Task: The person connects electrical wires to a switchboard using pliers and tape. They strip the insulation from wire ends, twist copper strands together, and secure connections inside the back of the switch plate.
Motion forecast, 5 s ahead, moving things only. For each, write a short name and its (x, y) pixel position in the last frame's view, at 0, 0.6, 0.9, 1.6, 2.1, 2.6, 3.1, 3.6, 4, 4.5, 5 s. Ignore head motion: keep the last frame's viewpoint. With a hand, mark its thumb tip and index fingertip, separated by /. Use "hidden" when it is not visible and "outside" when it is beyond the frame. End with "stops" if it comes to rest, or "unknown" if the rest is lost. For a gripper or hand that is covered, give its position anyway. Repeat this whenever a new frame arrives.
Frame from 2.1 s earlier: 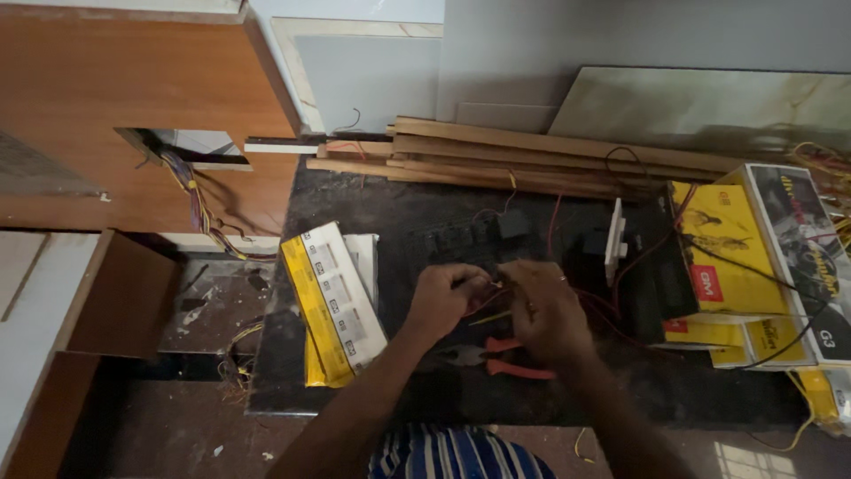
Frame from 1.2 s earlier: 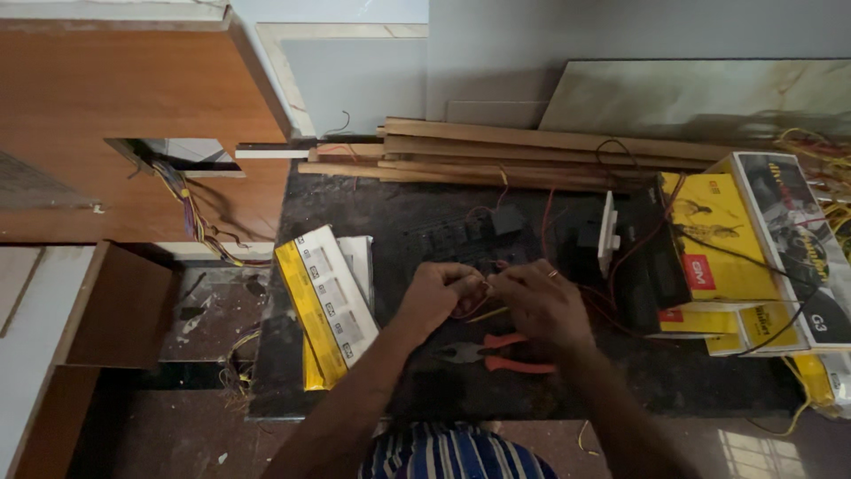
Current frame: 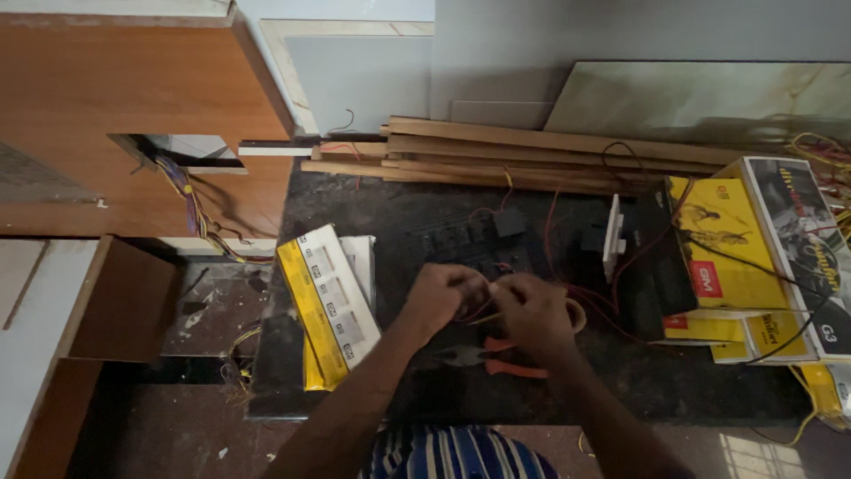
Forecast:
yellow screwdriver: (492, 317) (492, 317) (492, 317) (492, 317) (507, 310) (508, 310) (525, 260) (549, 271) (537, 257) (511, 255) (513, 248)
short red wire: (488, 291) (486, 289) (489, 277) (474, 270) (472, 276) (479, 273) (483, 285) stops
left hand: (478, 283)/(484, 287) (481, 278)/(488, 285) (478, 292)/(477, 273) (466, 272)/(462, 268) (462, 283)/(458, 287) (472, 276)/(469, 280) (473, 274)/(466, 272) (479, 286)/(474, 291) (475, 280)/(471, 285) stops
right hand: (499, 286)/(498, 288) (497, 290)/(497, 280) (492, 277)/(492, 281) (523, 310)/(520, 296) (522, 310)/(519, 301) (522, 311)/(520, 301) (549, 298)/(545, 282) (539, 282)/(547, 273) (518, 266)/(528, 261) (500, 257)/(517, 256) (502, 269)/(502, 269)

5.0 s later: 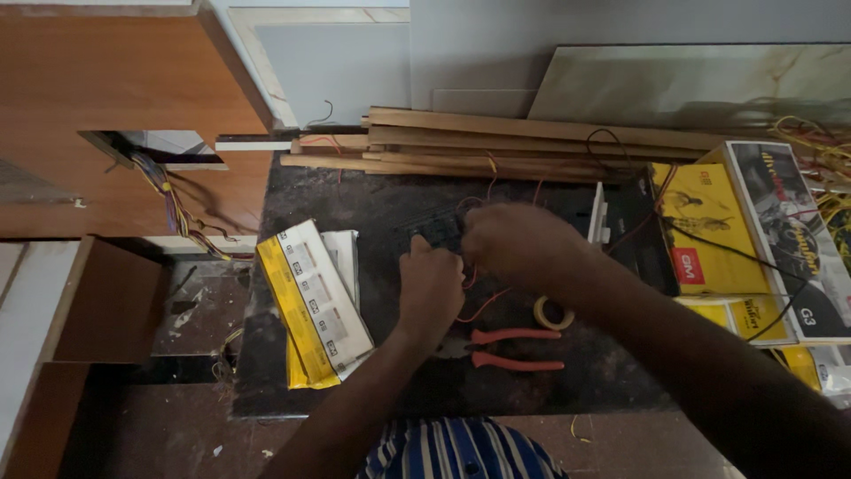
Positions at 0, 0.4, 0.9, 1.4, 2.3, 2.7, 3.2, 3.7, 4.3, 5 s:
right hand: (484, 261)/(485, 260) (491, 252)/(488, 250) (489, 250)/(494, 246) (492, 256)/(495, 252) (488, 255)/(488, 248) (478, 244)/(484, 235) (481, 247)/(482, 240) (495, 251)/(490, 230) (483, 237)/(488, 230) (476, 255)/(496, 238)

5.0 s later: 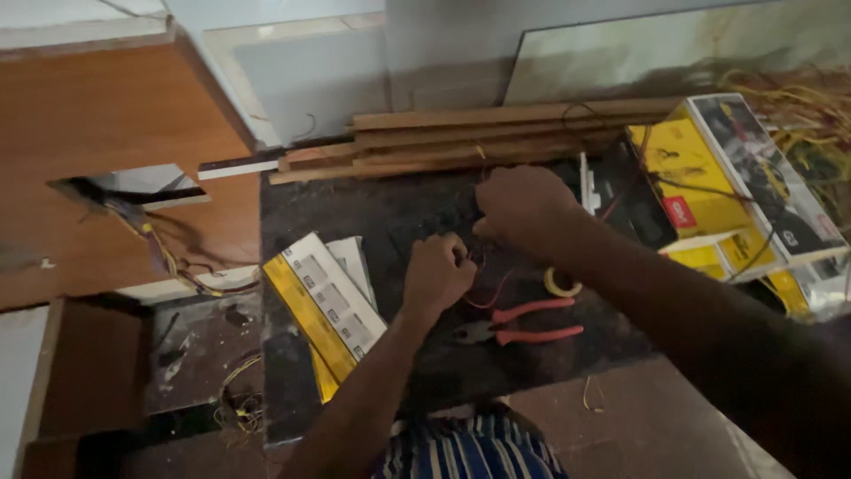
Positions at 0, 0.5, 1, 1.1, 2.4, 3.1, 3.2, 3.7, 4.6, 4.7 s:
right hand: (493, 238)/(508, 219) (490, 227)/(495, 214) (487, 235)/(495, 210) (491, 225)/(494, 206) (487, 244)/(495, 215) (486, 232)/(491, 214) (487, 245)/(499, 221) (495, 242)/(500, 215) (503, 238)/(502, 230) (513, 238)/(513, 236)

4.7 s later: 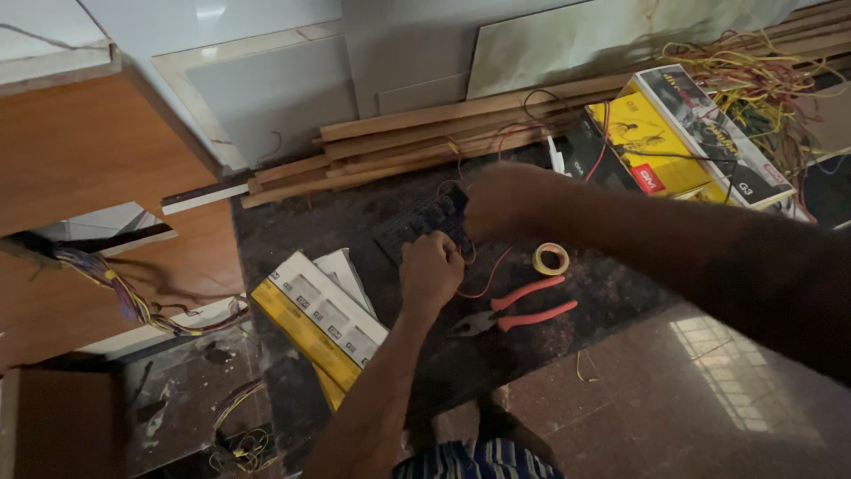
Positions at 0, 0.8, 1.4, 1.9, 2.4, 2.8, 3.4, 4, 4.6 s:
red-handled pliers: (497, 314) (497, 314) (497, 314) (497, 314) (497, 314) (497, 314) (497, 314) (509, 319) (520, 297)
yellow screwdriver: hidden hidden hidden hidden (501, 287) (507, 282) (519, 271) stops
long red wire: hidden hidden hidden hidden (509, 201) (508, 202) (495, 206) (484, 231) (483, 228)
left hand: (456, 254)/(450, 252) (457, 253)/(451, 252) (456, 255)/(451, 256) (455, 263)/(442, 237) (467, 287)/(460, 290) (470, 278)/(478, 274) (436, 276)/(432, 284) (458, 255)/(449, 254) (443, 253)/(438, 263)
right hand: (507, 223)/(505, 222) (479, 230)/(492, 210) (488, 236)/(490, 217) (490, 234)/(514, 222) (520, 281)/(509, 269) (479, 272)/(462, 257) (472, 270)/(474, 274) (531, 341)/(519, 301) (530, 310)/(522, 300)

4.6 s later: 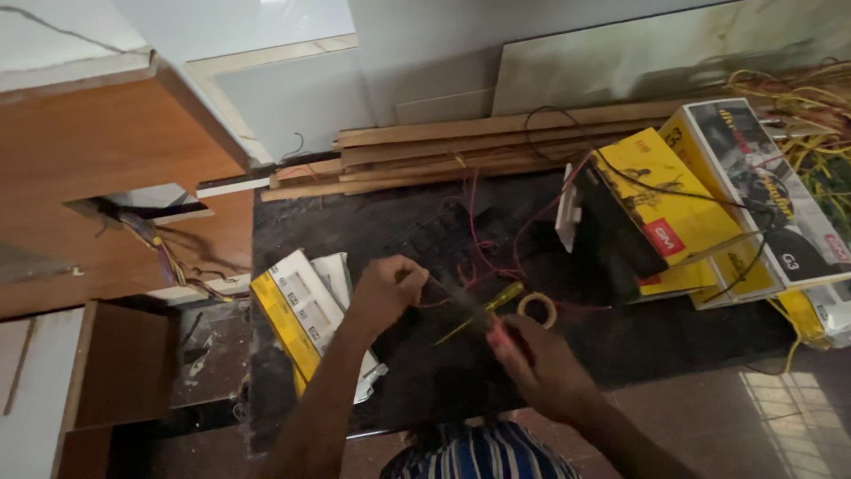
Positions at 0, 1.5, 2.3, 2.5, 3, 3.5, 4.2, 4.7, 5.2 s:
red-handled pliers: (495, 330) (456, 326) (459, 327) (459, 327) (458, 324) (492, 353) (501, 345) stops
long red wire: (479, 250) (483, 254) (484, 255) (484, 255) (482, 253) (476, 286) (530, 253) (515, 245) (504, 223)
tangled red and black wires: (592, 148) (592, 148) (592, 148) (592, 148) (592, 148) (592, 148) (623, 164) (618, 170) (583, 157)
left hand: (424, 273)/(422, 280) (435, 282)/(436, 290) (436, 280)/(438, 285) (437, 280)/(439, 286) (435, 280)/(437, 285) (406, 262)/(412, 267) (464, 219)/(474, 219) (474, 224)/(481, 221) (535, 316)/(456, 202)
right hand: (497, 347)/(497, 333) (453, 351)/(453, 364) (457, 344)/(451, 359) (455, 343)/(450, 358) (452, 346)/(449, 358) (495, 382)/(493, 367) (583, 246)/(578, 260) (575, 230)/(591, 237) (558, 200)/(542, 196)

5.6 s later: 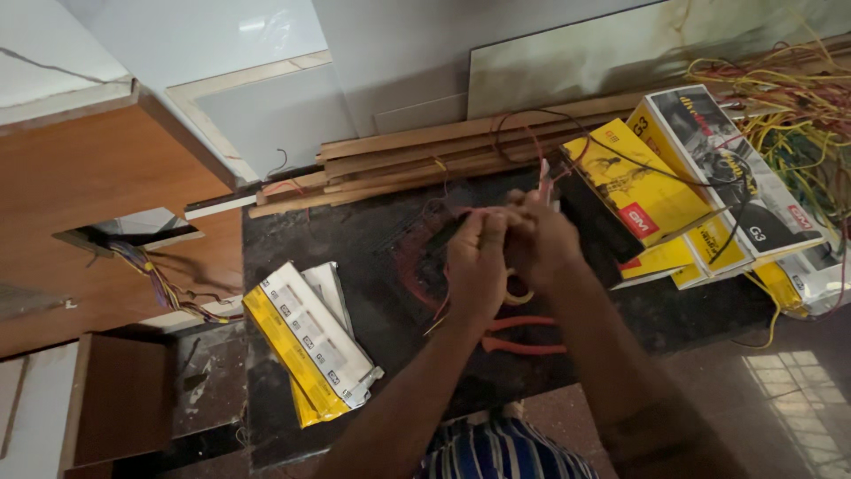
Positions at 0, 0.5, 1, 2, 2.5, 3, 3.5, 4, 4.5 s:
red-handled pliers: (491, 337) (491, 337) (491, 337) (491, 337) (491, 337) (491, 337) (477, 326) (520, 325) (514, 292)
long red wire: (459, 213) (418, 198) (380, 188) (399, 222) (435, 262) (409, 272) (383, 359) (416, 365) (444, 353)
tangled red and black wires: (548, 146) (546, 129) (516, 108) (581, 57) (618, 28) stops
left hand: (499, 216)/(517, 223) (488, 219)/(507, 240) (450, 209)/(471, 225) (406, 250)/(420, 250) (424, 288)/(425, 296) (391, 282)/(368, 246) (428, 301)/(411, 297) (438, 265)/(435, 269) (454, 251)/(461, 254)
right hand: (526, 197)/(517, 195) (545, 145)/(539, 164) (506, 117)/(504, 146) unknown

